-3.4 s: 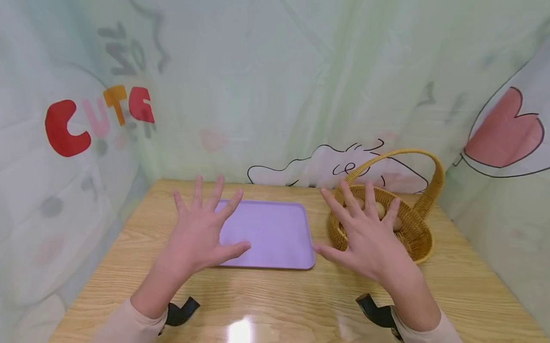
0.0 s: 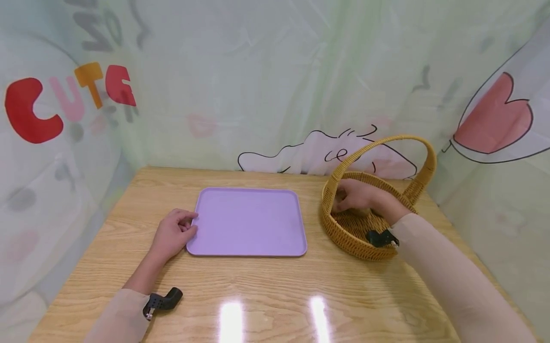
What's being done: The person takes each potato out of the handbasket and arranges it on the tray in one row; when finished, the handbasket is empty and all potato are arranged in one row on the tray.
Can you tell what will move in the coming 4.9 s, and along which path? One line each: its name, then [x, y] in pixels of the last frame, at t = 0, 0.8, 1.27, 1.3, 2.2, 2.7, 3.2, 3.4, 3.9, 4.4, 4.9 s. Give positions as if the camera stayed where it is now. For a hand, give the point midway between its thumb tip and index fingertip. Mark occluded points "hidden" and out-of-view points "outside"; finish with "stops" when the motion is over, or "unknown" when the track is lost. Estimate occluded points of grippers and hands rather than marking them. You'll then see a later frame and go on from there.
brown potato: [338, 202] [338, 204] [337, 202] [338, 202] [353, 197] [363, 206] [361, 212] [357, 217] [338, 227] [311, 226] [288, 215]
right hand: [342, 202] [342, 204] [343, 200] [343, 200] [364, 194] [374, 200] [372, 211] [367, 215] [348, 224] [322, 222] [300, 212]

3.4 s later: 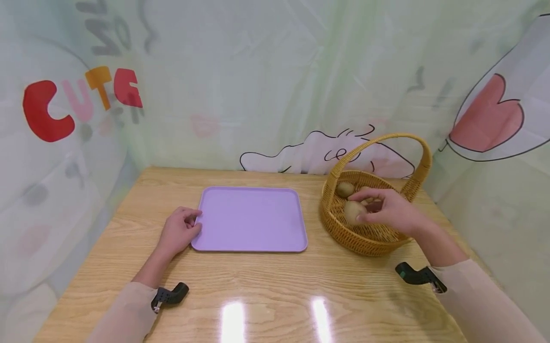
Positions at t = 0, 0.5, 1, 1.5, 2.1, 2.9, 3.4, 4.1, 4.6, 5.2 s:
brown potato: [355, 212] [337, 221] [311, 221] [289, 211] [270, 197] [245, 193] [227, 194] [212, 193] stops
right hand: [365, 211] [347, 219] [321, 218] [300, 208] [280, 194] [256, 189] [238, 189] [225, 187] stops

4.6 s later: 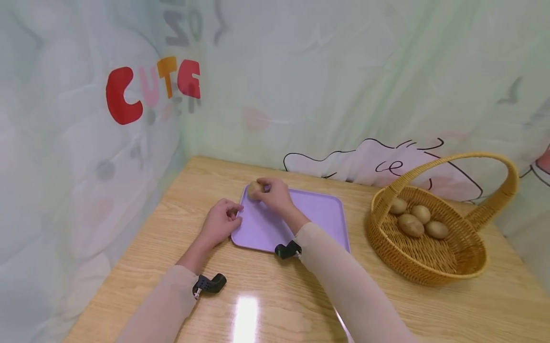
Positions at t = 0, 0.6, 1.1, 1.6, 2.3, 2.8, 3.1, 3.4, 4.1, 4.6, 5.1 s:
right hand: [268, 186] [269, 188] [274, 191] [290, 189] [309, 196] [318, 202] [324, 205] [338, 211] [387, 216] [421, 209] [433, 199]

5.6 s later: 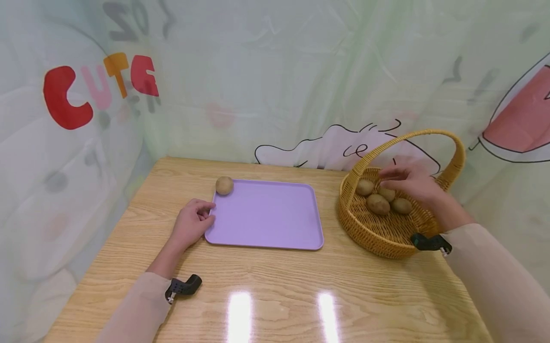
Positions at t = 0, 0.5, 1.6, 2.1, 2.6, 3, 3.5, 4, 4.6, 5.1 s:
brown potato: [378, 205] [378, 205] [376, 208] [374, 208] [374, 205] [381, 201] [381, 202] [369, 212] [332, 214] [308, 210]
right hand: [392, 179] [385, 191] [383, 204] [380, 204] [382, 198] [388, 195] [390, 195] [380, 206] [344, 209] [319, 203]

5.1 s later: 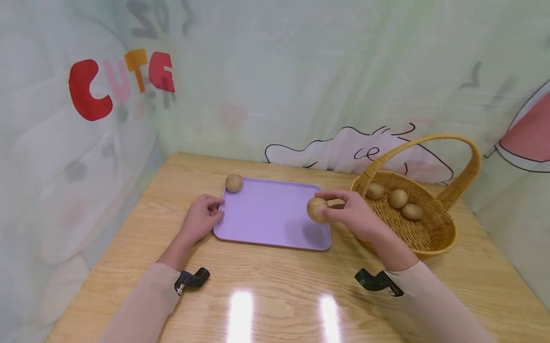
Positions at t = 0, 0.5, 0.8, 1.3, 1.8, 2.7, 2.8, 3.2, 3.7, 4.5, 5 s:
brown potato: [318, 210] [296, 202] [282, 196] [262, 191] [255, 185] stops
right hand: [329, 204] [307, 197] [292, 191] [273, 185] [266, 179] [272, 183] [274, 183] [292, 185] [342, 211] [427, 204] [426, 184]

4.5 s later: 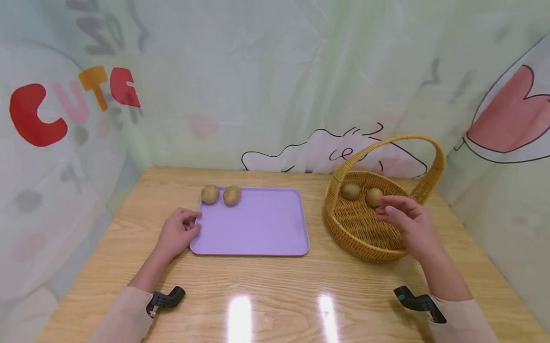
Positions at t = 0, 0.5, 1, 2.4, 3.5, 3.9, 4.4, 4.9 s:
brown potato: [351, 191] [351, 191] [351, 191] [348, 196] [369, 187] [381, 194] [373, 211] [333, 220]
right hand: [395, 204] [394, 183] [381, 164] [358, 191] [381, 181] [394, 190] [387, 208] [349, 217]

